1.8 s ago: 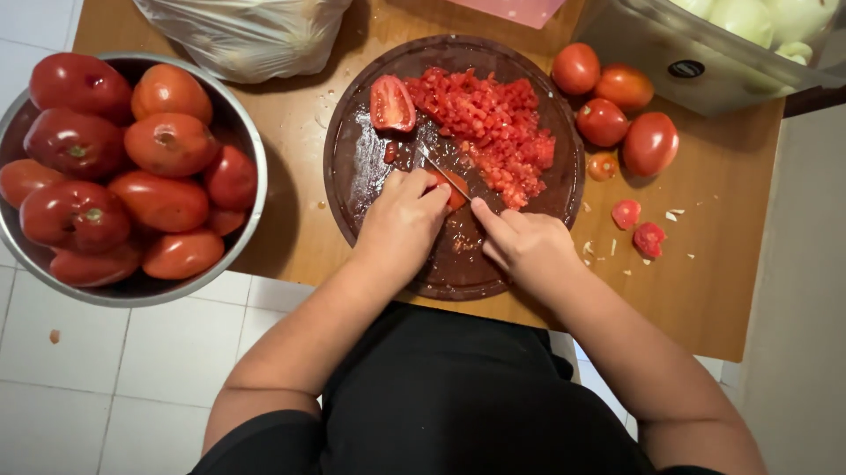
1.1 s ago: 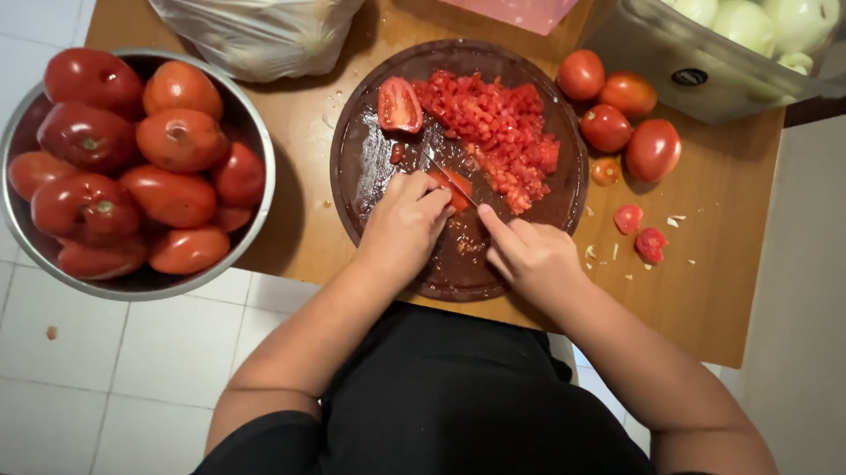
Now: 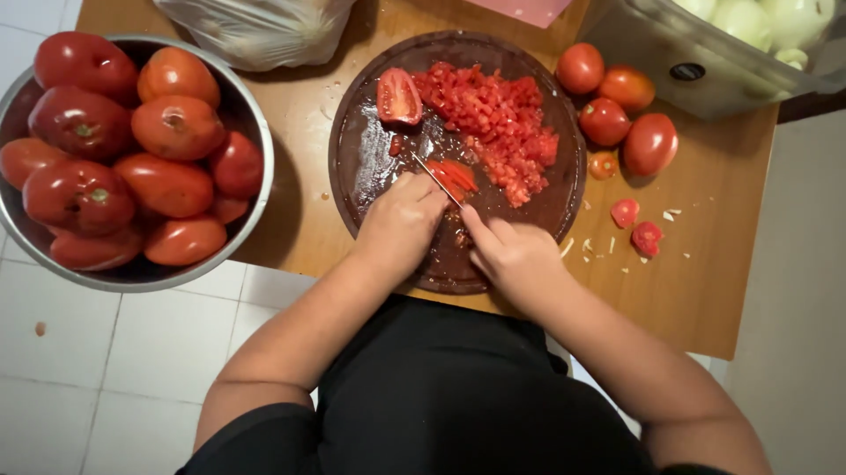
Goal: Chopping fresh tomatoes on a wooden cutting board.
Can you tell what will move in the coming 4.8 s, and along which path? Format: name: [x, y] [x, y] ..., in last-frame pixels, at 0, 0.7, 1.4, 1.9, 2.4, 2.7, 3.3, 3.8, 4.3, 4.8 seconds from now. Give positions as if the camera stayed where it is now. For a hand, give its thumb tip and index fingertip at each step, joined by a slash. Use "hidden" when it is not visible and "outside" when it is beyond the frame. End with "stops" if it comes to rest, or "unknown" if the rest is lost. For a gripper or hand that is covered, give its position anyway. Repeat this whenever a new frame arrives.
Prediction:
small kitchen knife: [444, 187] [437, 183] [498, 181] [478, 161] [489, 185] [470, 157] [480, 181] [471, 190] [464, 181] [454, 167]
tomato slice: [447, 181] [449, 180] [472, 184] [471, 175] [471, 181] [470, 184] [467, 179] [463, 174] stops
left hand: [456, 200]/[445, 209] [449, 200]/[439, 207] [471, 190]/[457, 163] [465, 187]/[452, 174] [464, 184]/[456, 157] [463, 187]/[458, 158] [461, 188]/[452, 166] [453, 192]/[447, 165] stops
right hand: [473, 241]/[463, 208] [471, 231]/[458, 201] [523, 232]/[516, 200] [491, 219]/[491, 186] [512, 241]/[505, 212] [491, 210]/[486, 181] [504, 235]/[501, 204] [495, 244]/[490, 212] [486, 236]/[480, 206] [474, 222]/[472, 192]

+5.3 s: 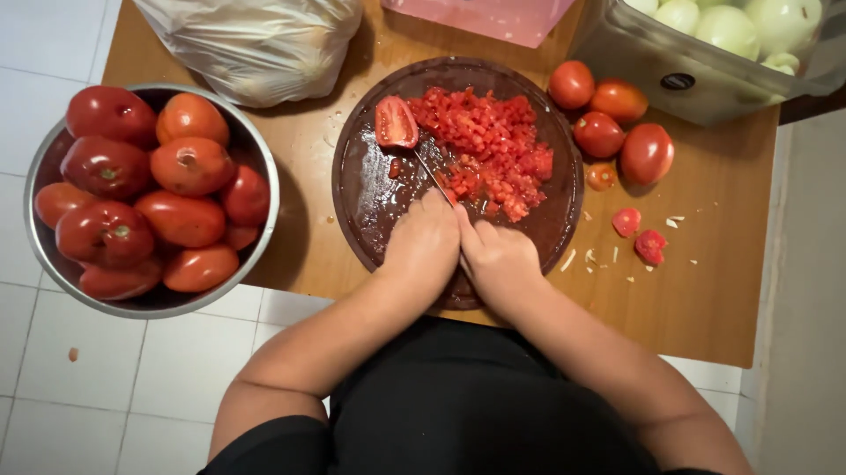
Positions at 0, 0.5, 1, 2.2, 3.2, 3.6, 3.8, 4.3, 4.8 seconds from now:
small kitchen knife: [440, 187] [438, 192] [477, 185] [517, 214] [473, 237] [471, 231] [494, 239] [457, 198] [473, 225]
tomato half with skin: [395, 123] [395, 123] [393, 126] [447, 218] [448, 222] [438, 212] [425, 188] [419, 162] [438, 137]
left hand: [449, 209]/[435, 197] [444, 218]/[436, 214] [413, 166]/[394, 133] [443, 239]/[446, 219] [431, 236]/[449, 228] [423, 227]/[443, 216] [430, 204]/[434, 183] [419, 158]/[419, 137] [452, 251]/[426, 197]
right hand: [462, 238]/[457, 208] [464, 244]/[457, 215] [508, 234]/[500, 207] [558, 257]/[542, 228] [516, 273]/[498, 247] [514, 265]/[496, 236] [548, 280]/[529, 250] [495, 229]/[479, 205] [505, 268]/[492, 241]

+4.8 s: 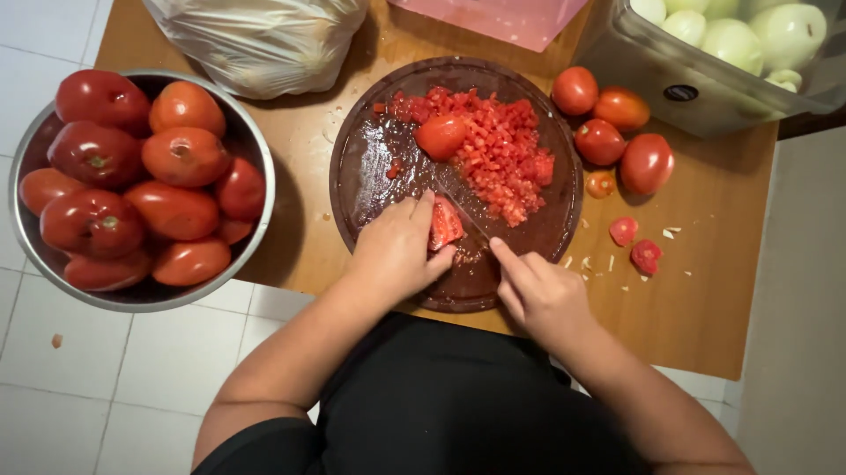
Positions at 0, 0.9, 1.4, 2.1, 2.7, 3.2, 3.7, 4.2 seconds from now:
small kitchen knife: [475, 226] [468, 219] [463, 222] [449, 219] [516, 226] [485, 219] [468, 207] [461, 203]
fleshy inner tomato slice: [444, 223] [450, 218] [451, 211] [452, 205] [453, 204] [453, 213] [454, 206] [457, 201]
left hand: [451, 251]/[427, 195] [459, 247]/[434, 198] [456, 247]/[434, 201] [446, 242]/[427, 224] [433, 235]/[446, 176] [455, 242]/[432, 205] [457, 229]/[445, 198] [453, 220]/[440, 192]
right hand: [505, 271]/[493, 243] [494, 266]/[485, 237] [487, 265]/[477, 236] [483, 267]/[472, 240] [552, 277]/[542, 251] [514, 267]/[503, 243] [490, 255]/[483, 228] [479, 252]/[474, 224]

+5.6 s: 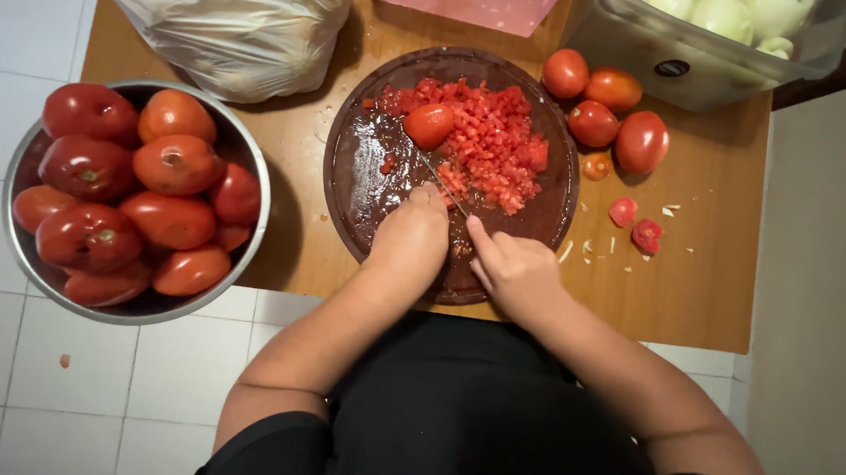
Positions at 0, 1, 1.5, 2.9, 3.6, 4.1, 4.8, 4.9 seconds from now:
small kitchen knife: [453, 197] [435, 171] [443, 184] [423, 201] [465, 209] [446, 186] [452, 209] [447, 209]
tomato half with skin: [430, 125] [430, 125] [430, 125] [402, 115] [439, 206] stops
left hand: [439, 206]/[425, 183] [435, 206]/[424, 186] [436, 217]/[421, 206] [413, 124]/[402, 111] [446, 225]/[428, 197] [444, 224]/[422, 204] [444, 227]/[416, 209] [443, 227]/[418, 210]
right hand: [478, 246]/[470, 220] [463, 220]/[454, 191] [476, 235]/[467, 205] [449, 227]/[434, 204] [501, 250]/[489, 227] [484, 227]/[471, 203] [490, 251]/[477, 226] [484, 252]/[471, 227]

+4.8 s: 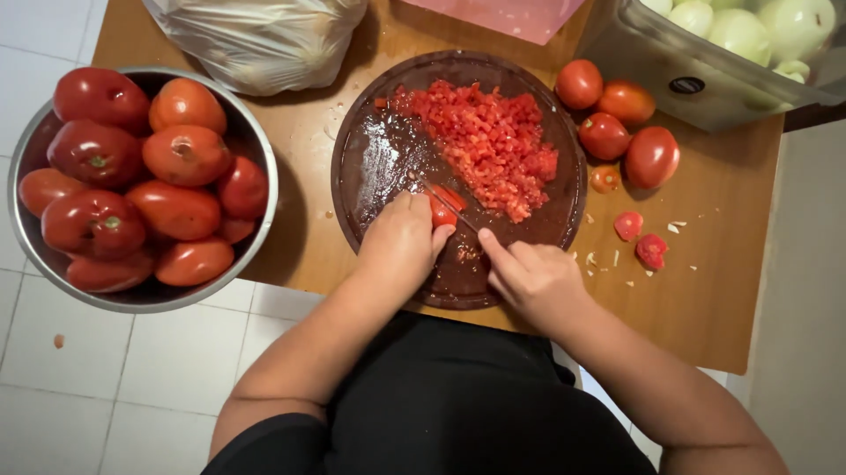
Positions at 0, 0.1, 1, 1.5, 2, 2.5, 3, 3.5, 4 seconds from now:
small kitchen knife: [460, 215] [456, 215] [453, 214] [447, 198] [442, 212] [479, 209] [503, 221] [487, 213] [470, 203]
left hand: [450, 232]/[423, 212] [449, 232]/[425, 214] [442, 232]/[420, 212] [438, 232]/[416, 211] [439, 224]/[422, 218] [414, 218]/[420, 169] [439, 225]/[440, 186] [414, 230]/[414, 177] [448, 230]/[426, 179]
right hand: [497, 259]/[485, 233] [490, 260]/[479, 234] [485, 255]/[476, 229] [480, 246]/[469, 217] [472, 259]/[464, 232] [517, 257]/[506, 233] [535, 272]/[527, 249] [515, 260]/[509, 238] [495, 252]/[489, 225]

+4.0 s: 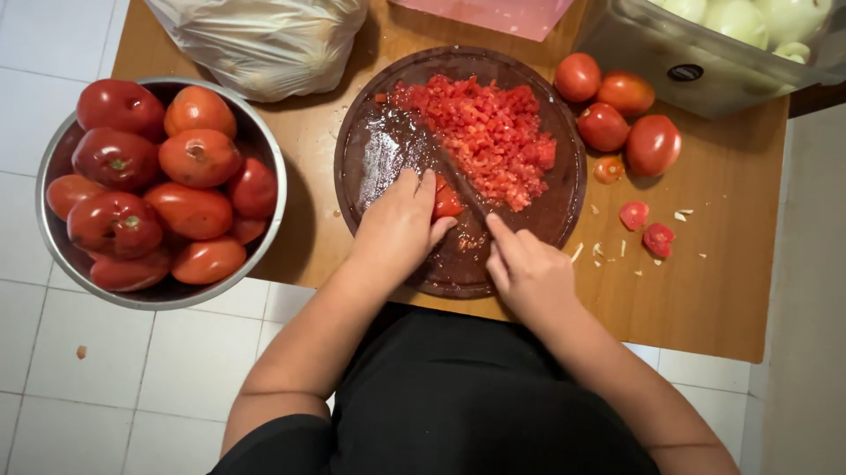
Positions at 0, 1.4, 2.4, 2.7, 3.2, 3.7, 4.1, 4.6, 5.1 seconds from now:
small kitchen knife: [471, 197] [439, 168] [455, 186] [428, 173] [427, 177] [425, 179] [436, 198] [472, 168] [458, 170]
tomato half with skin: [443, 199] [445, 191] [445, 191] [444, 182] [443, 180] [439, 181] [436, 181] hidden hidden
left hand: [450, 224]/[427, 174] [448, 199]/[430, 171] [446, 205]/[427, 175] [442, 198]/[423, 177] [437, 195]/[425, 176] [431, 203]/[420, 199] [424, 196]/[418, 203] [414, 165]/[408, 155] [422, 171]/[401, 144]
right hand: [497, 245]/[490, 218] [466, 214]/[457, 188] [485, 237]/[477, 209] [458, 222]/[449, 197] [455, 226]/[447, 198] [454, 224]/[445, 198] [465, 240]/[454, 215] [514, 207]/[502, 182] [500, 215]/[486, 183]

